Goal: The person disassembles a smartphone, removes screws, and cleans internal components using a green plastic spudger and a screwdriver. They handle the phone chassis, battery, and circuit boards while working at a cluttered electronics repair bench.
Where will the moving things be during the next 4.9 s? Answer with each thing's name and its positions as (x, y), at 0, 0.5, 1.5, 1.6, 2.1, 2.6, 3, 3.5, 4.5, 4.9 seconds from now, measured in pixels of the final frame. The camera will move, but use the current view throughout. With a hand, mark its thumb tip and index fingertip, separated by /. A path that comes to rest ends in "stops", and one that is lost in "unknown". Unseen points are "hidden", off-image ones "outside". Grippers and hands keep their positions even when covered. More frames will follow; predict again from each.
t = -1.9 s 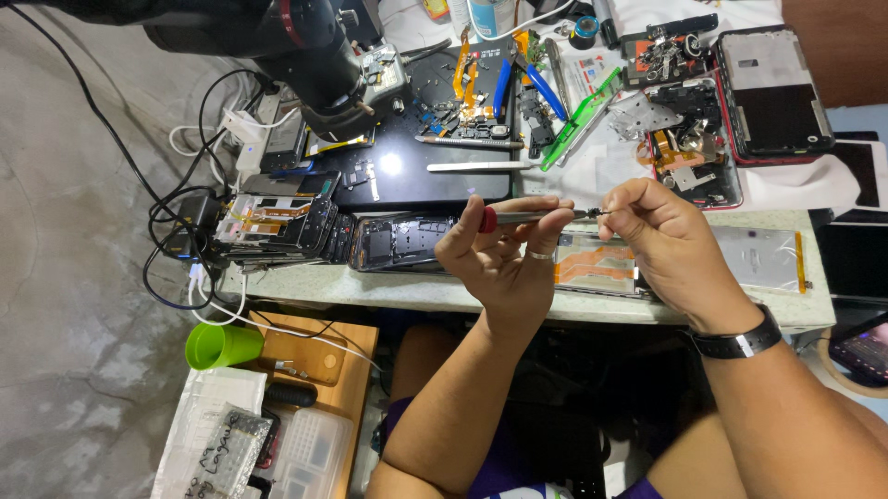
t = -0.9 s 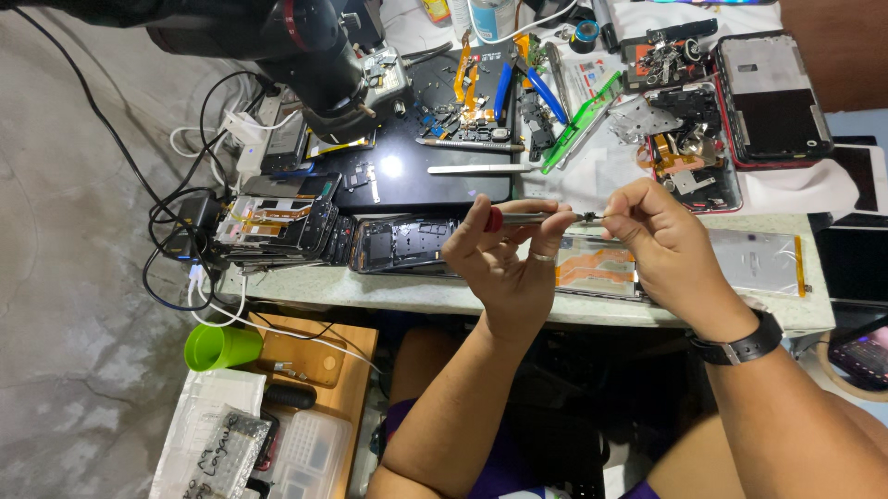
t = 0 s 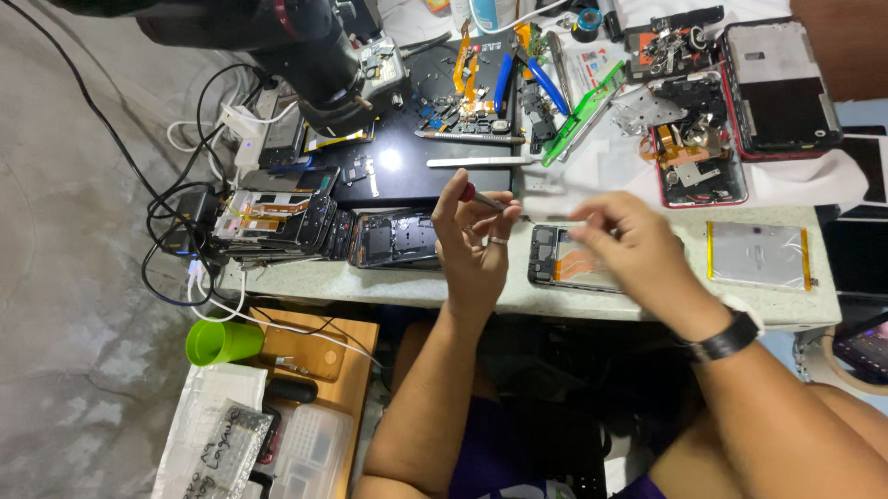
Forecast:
precision screwdriver with red cap: (490, 202) (521, 199) (526, 200) (527, 199) (532, 195) stops
left hand: (515, 207)/(464, 170) (534, 206)/(509, 165) (543, 206)/(525, 162) (543, 206)/(525, 161) (542, 205)/(532, 158) (538, 201)/(533, 163) (542, 196)/(540, 159) stops
right hand: (576, 234)/(576, 217) (553, 262)/(550, 238) (550, 263)/(551, 239) (550, 262)/(551, 240) (550, 261)/(556, 239) (539, 249)/(548, 215) (540, 251)/(546, 225) stops

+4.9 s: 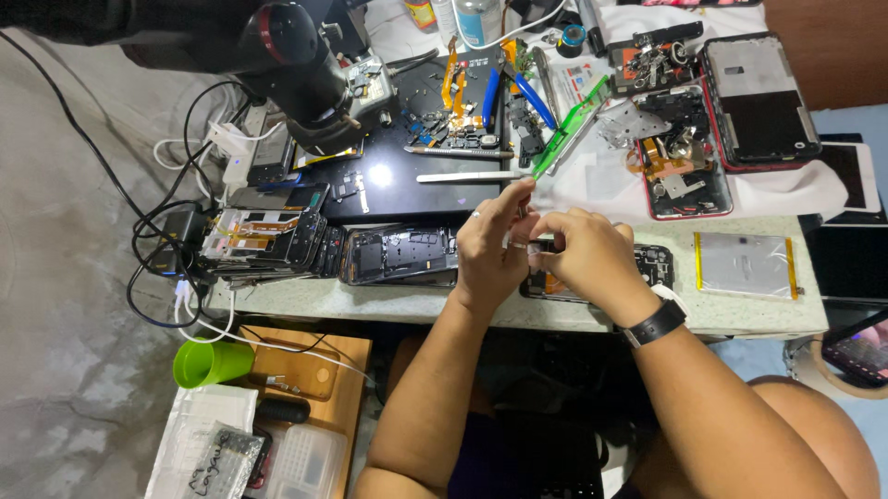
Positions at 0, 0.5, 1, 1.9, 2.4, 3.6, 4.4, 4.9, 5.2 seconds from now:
precision screwdriver with red cap: (526, 215) (533, 219) (498, 225) (528, 216) (528, 221) (530, 224) (555, 225) stops
left hand: (535, 214)/(528, 178) (528, 226)/(534, 187) (506, 220)/(468, 201) (530, 216)/(470, 186) (541, 220)/(475, 194) (534, 225)/(467, 203) (561, 230)/(481, 214) (566, 226)/(492, 211) (569, 232)/(492, 212)
right hand: (533, 262)/(535, 241) (536, 260)/(534, 240) (528, 264)/(533, 238) (606, 246)/(605, 225) (596, 249)/(604, 231) (611, 237)/(605, 230) (660, 214)/(646, 209) (662, 209)/(655, 208) (662, 212)/(660, 215)

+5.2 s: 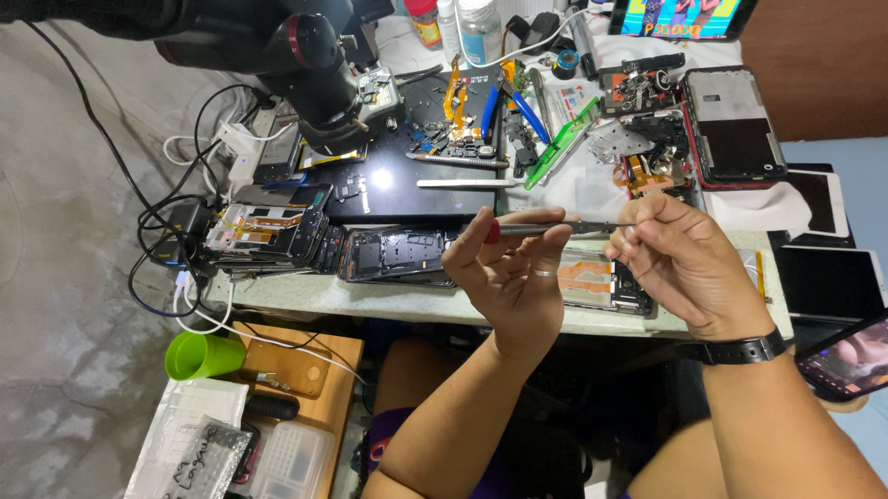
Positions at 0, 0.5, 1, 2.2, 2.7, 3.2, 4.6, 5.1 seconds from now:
precision screwdriver with red cap: (552, 229) (568, 249) (574, 251) (555, 246) (557, 251) (559, 246) (538, 233) (539, 230)
left hand: (560, 236)/(490, 213) (576, 257)/(501, 234) (582, 263)/(512, 240) (566, 253)/(495, 240) (569, 257)/(502, 245) (573, 254)/(510, 234) (558, 240)/(496, 212) (557, 239)/(494, 211)
right hand: (647, 222)/(645, 225) (644, 245)/(654, 241) (645, 249)/(656, 246) (633, 235)/(628, 233) (635, 236)/(628, 237) (622, 237)/(622, 236) (596, 236)/(590, 236) (597, 235)/(589, 230)

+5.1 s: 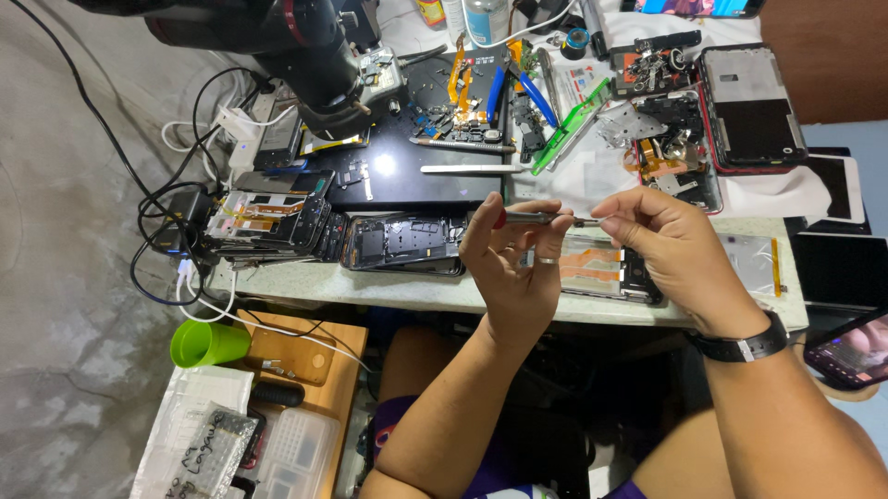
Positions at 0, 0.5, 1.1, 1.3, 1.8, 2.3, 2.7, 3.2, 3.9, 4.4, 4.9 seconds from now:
precision screwdriver with red cap: (545, 218) (518, 196) (503, 213) (504, 214) (507, 215) (510, 217) (512, 218) (522, 225) (523, 221) stops
left hand: (564, 227)/(498, 198) (534, 203)/(512, 159) (519, 220)/(494, 176) (522, 223)/(498, 180) (524, 223)/(505, 177) (526, 226)/(508, 179) (528, 227)/(515, 180) (523, 217)/(528, 185) (521, 215)/(528, 183) (535, 220)/(532, 187) (525, 211)/(533, 182)
right hand: (605, 223)/(597, 217) (563, 273)/(556, 250) (543, 279)/(548, 234) (542, 280)/(547, 235) (541, 280)/(546, 236) (541, 280)/(546, 235) (540, 279)/(545, 235) (530, 259)/(535, 247) (525, 255)/(533, 249) (524, 250)/(529, 239) (523, 251)/(531, 246)

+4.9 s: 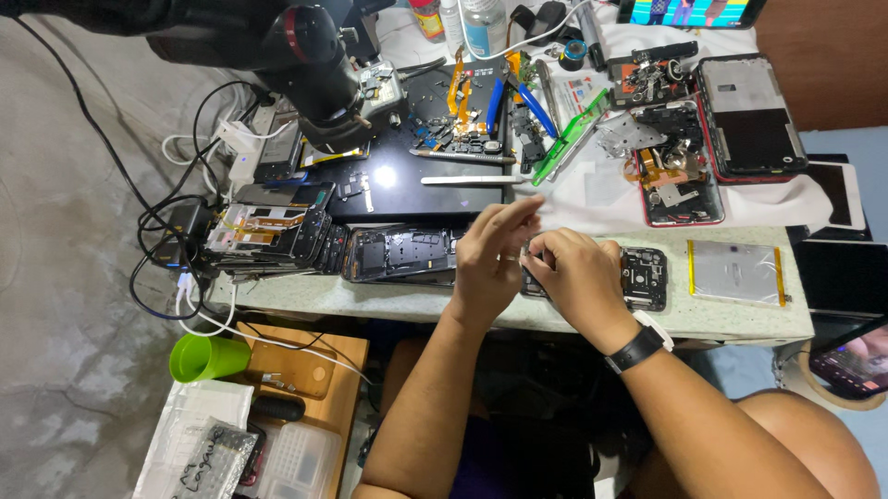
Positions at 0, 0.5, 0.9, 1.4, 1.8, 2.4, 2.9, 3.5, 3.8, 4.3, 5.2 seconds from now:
precision screwdriver with red cap: (529, 230) (527, 232) (530, 237) (534, 239) (524, 229) (458, 231) (457, 225) (498, 217) stops
left hand: (528, 223)/(536, 195) (535, 229)/(534, 197) (527, 234)/(539, 198) (536, 236)/(545, 202) (527, 231)/(523, 200) (456, 232)/(405, 213) (458, 229)/(409, 210) (500, 215)/(449, 200) (506, 216)/(455, 198) stops
right hand: (526, 262)/(534, 257) (528, 262)/(538, 257) (527, 263)/(537, 256) (530, 264)/(541, 260) (523, 268)/(536, 256) (519, 291)/(530, 280) (521, 292)/(524, 281) (560, 236)/(565, 213) (555, 230)/(558, 213) (561, 230)/(561, 219) (563, 230)/(560, 221)

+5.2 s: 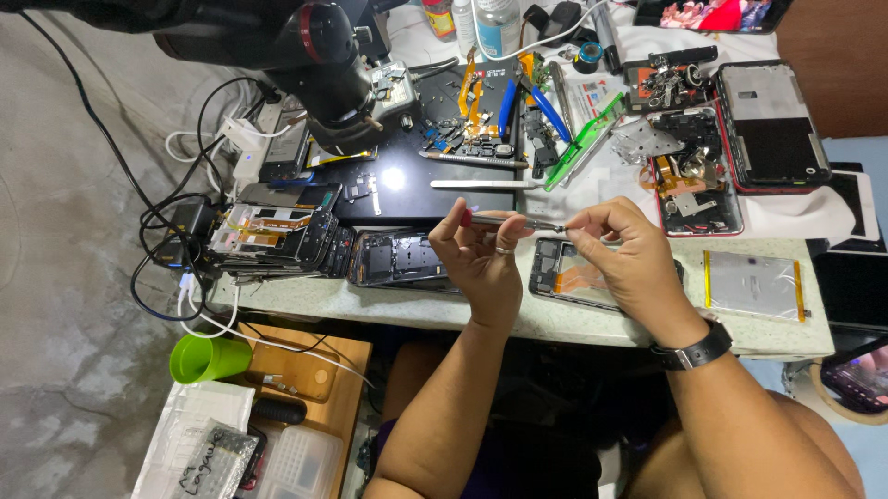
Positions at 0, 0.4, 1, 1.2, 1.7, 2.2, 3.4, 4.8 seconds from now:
precision screwdriver with red cap: (513, 222) (515, 222) (516, 223) (516, 224) (517, 225) (520, 221) (517, 218) (527, 246)
left hand: (518, 223)/(466, 203) (518, 222)/(466, 203) (512, 226)/(462, 211) (511, 226)/(462, 211) (512, 226)/(464, 211) (517, 224)/(465, 204) (521, 223)/(463, 202) (540, 253)/(523, 215)
right hand: (574, 238)/(571, 229) (575, 234)/(576, 230) (580, 229)/(583, 225) (581, 229)/(583, 226) (581, 229)/(586, 227) (582, 230)/(589, 226) (585, 229)/(592, 223) (543, 290)/(553, 260)

